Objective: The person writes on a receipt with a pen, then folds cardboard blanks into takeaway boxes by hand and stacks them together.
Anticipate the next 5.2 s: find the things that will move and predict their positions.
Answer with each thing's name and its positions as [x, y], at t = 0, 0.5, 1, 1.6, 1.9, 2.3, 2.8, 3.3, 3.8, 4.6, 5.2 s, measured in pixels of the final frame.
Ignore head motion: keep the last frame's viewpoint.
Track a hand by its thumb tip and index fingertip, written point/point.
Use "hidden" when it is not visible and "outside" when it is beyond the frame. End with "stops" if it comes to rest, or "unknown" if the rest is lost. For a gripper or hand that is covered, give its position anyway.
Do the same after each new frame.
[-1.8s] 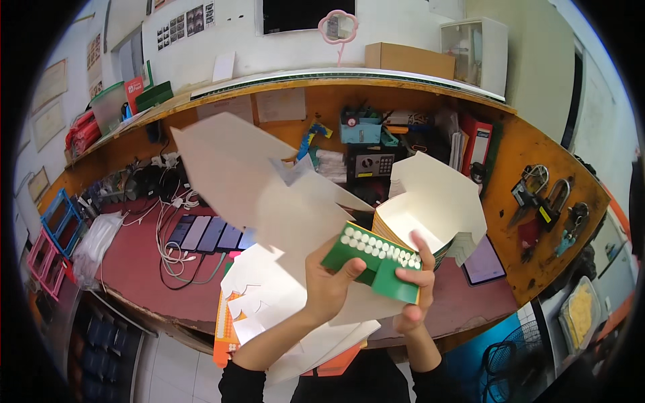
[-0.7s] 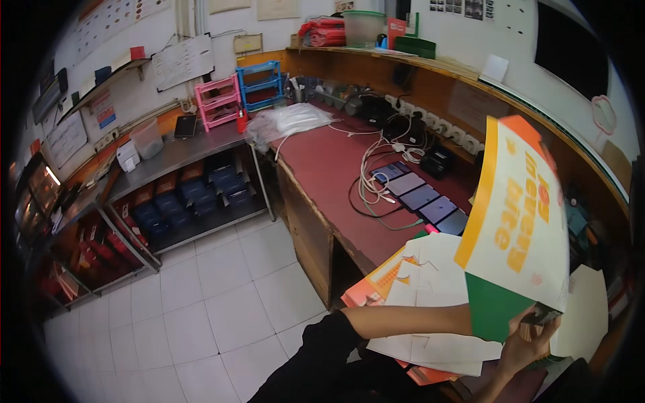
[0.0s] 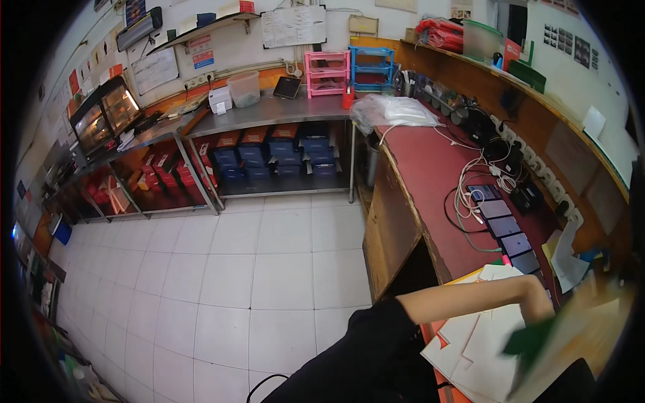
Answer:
printed cardboard takeaway box: [569, 338] hidden hidden [593, 307] [580, 372] hidden hidden hidden hidden hidden hidden
printed cardboard takeaway box: [494, 343] [494, 343] [494, 343] [494, 343] [494, 343] [494, 343] [494, 343] [494, 343] [494, 343] [494, 343] [521, 344]

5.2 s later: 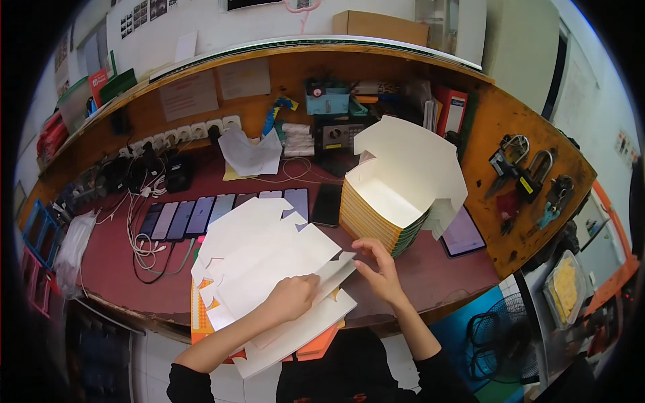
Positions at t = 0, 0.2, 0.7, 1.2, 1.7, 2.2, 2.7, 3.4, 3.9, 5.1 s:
printed cardboard takeaway box: [277, 267] [271, 254] [243, 180] [237, 133] [203, 152] [215, 141] [311, 191] [266, 156] [251, 136] [413, 140]
left hand: [314, 289]/[314, 278] [298, 275]/[295, 260] [204, 143]/[218, 127] [284, 152]/[288, 142] [284, 155]/[294, 139] [300, 153]/[296, 132] [315, 214]/[336, 188] [270, 144]/[278, 130] [270, 152]/[275, 134] [403, 207]/[408, 178]
right hand: [358, 260]/[359, 241] [345, 263]/[343, 232] [292, 237]/[260, 207] [302, 202]/[299, 174] [314, 161]/[324, 127] [340, 175]/[336, 139] [388, 152]/[382, 140] [304, 198]/[299, 169] [297, 180]/[309, 157] [426, 210]/[422, 190]

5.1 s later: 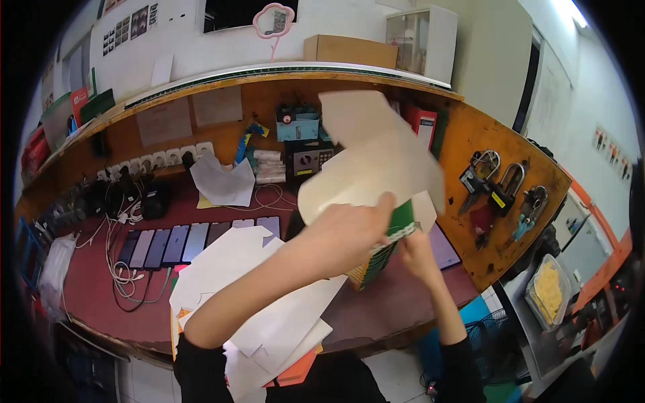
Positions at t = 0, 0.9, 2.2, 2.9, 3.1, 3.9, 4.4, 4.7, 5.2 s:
printed cardboard takeaway box: [371, 179] [374, 199] stops
printed cardboard takeaway box: [262, 297] [262, 297] [255, 290] [251, 296] [250, 218] [220, 165] [239, 167] [214, 186] [222, 170]
left hand: [373, 237]/[376, 208] [400, 233]/[397, 226] [305, 307]/[293, 296] [247, 274]/[251, 281] [247, 260]/[244, 260] [255, 193]/[246, 171] [256, 187]/[264, 173] [230, 215]/[242, 183] [256, 190]/[259, 179]
right hand: [400, 235]/[394, 216] [409, 241]/[404, 235] [338, 287]/[339, 271] [286, 285]/[284, 269] [281, 298]/[269, 255] [294, 275]/[311, 194] [270, 227]/[276, 192] [299, 203]/[292, 166] [270, 227]/[280, 181]

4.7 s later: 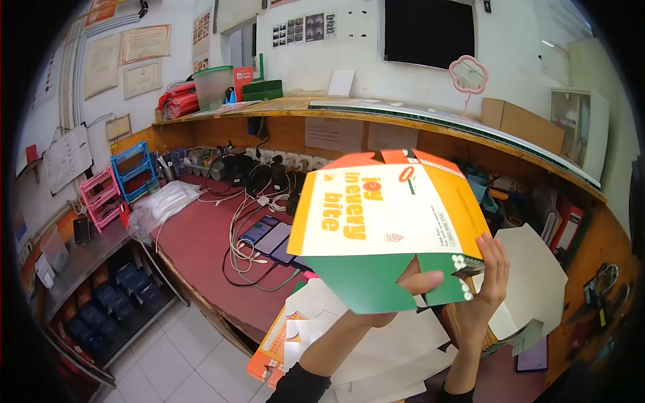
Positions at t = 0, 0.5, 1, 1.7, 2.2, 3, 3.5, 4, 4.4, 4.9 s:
printed cardboard takeaway box: [388, 222] [396, 208] [397, 225] [421, 231] [459, 288] [423, 258] [411, 249] [449, 210] [433, 208] [457, 260]
left hand: [433, 271]/[442, 241] [443, 249]/[445, 237] [458, 287]/[464, 260] [446, 274]/[457, 245] [462, 282]/[471, 273] [434, 239]/[436, 229] [394, 230]/[397, 219] unknown
right hand: [465, 271]/[479, 238] [433, 284]/[464, 247] [430, 298]/[478, 238] [496, 262]/[486, 233] [485, 284]/[488, 270] [426, 303]/[435, 277] [424, 294]/[432, 285] [430, 265]/[456, 243] [420, 270]/[463, 246] [459, 281]/[502, 242]

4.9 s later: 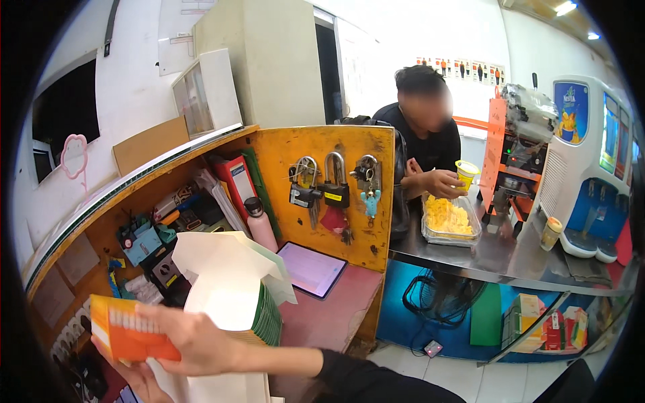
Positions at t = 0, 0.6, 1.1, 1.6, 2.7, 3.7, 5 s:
printed cardboard takeaway box: [141, 338] [158, 296] [212, 270] [216, 272] [231, 283] [219, 288] [219, 288]
printed cardboard takeaway box: outside outside outside outside outside outside [119, 350]
left hand: [137, 351]/[124, 326] [218, 313]/[200, 285] [259, 270]/[256, 254] [270, 287]/[263, 254] [208, 268]/[213, 264] [253, 372]/[246, 372] [112, 354]/[119, 338]
right hand: [165, 343]/[149, 291] [268, 296]/[250, 293] [275, 306]/[270, 303] [285, 298]/[275, 297] [283, 301]/[270, 291] [262, 340]/[250, 328] [163, 386]/[144, 372]

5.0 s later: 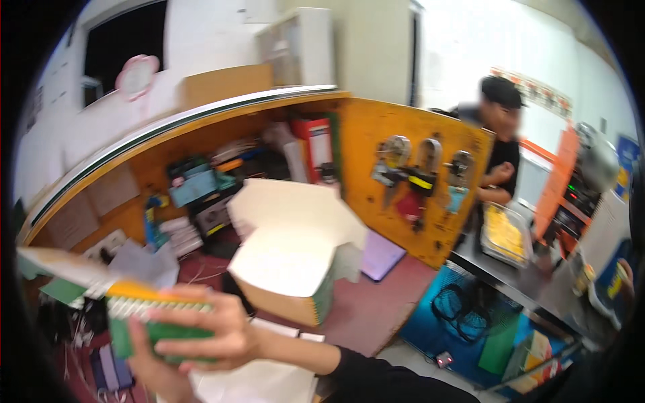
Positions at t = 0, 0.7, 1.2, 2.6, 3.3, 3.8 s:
printed cardboard takeaway box: [141, 307] [116, 285] [145, 279] [169, 289] [157, 260] [192, 237]
left hand: [131, 313]/[144, 293] [159, 305]/[141, 280] [134, 339]/[121, 292] [159, 273]/[155, 254] [161, 282]/[153, 257] [220, 328]/[204, 288]
right hand: [197, 363]/[175, 343] [197, 307]/[172, 264] [212, 262]/[205, 221] [198, 308]/[186, 288] [190, 300]/[191, 268] [304, 189]/[286, 195]

